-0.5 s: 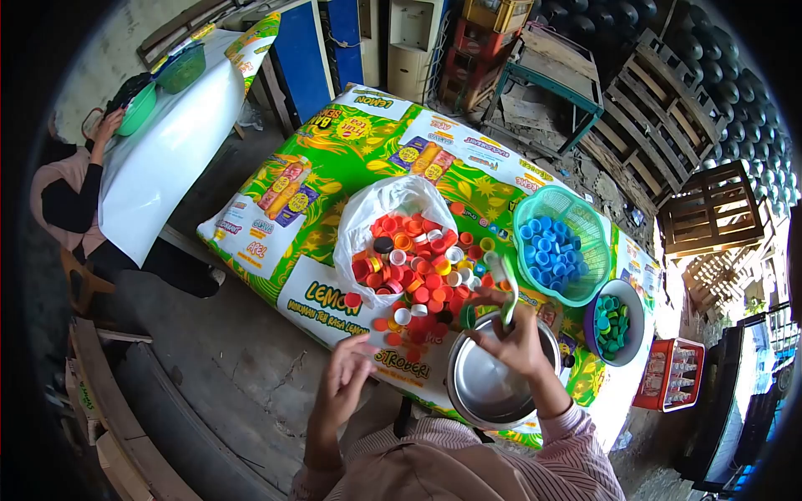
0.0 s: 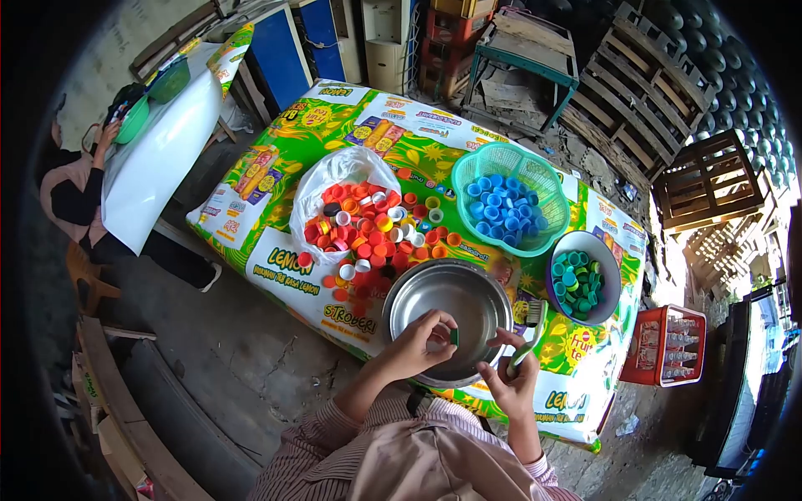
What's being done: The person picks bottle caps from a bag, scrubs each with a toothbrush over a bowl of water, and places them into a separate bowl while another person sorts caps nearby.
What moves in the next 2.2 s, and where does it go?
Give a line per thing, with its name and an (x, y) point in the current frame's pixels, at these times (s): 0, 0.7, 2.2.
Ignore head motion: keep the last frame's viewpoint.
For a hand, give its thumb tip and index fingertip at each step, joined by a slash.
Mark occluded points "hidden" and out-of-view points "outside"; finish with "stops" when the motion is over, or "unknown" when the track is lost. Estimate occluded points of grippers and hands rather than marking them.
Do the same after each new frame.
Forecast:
green and white toothbrush: (533, 341) hidden (480, 328)
dark green bottle cap: (454, 336) (454, 328) (454, 315)
left hand: (452, 349)/(454, 328) (451, 334)/(468, 303) (439, 308)/(457, 314)

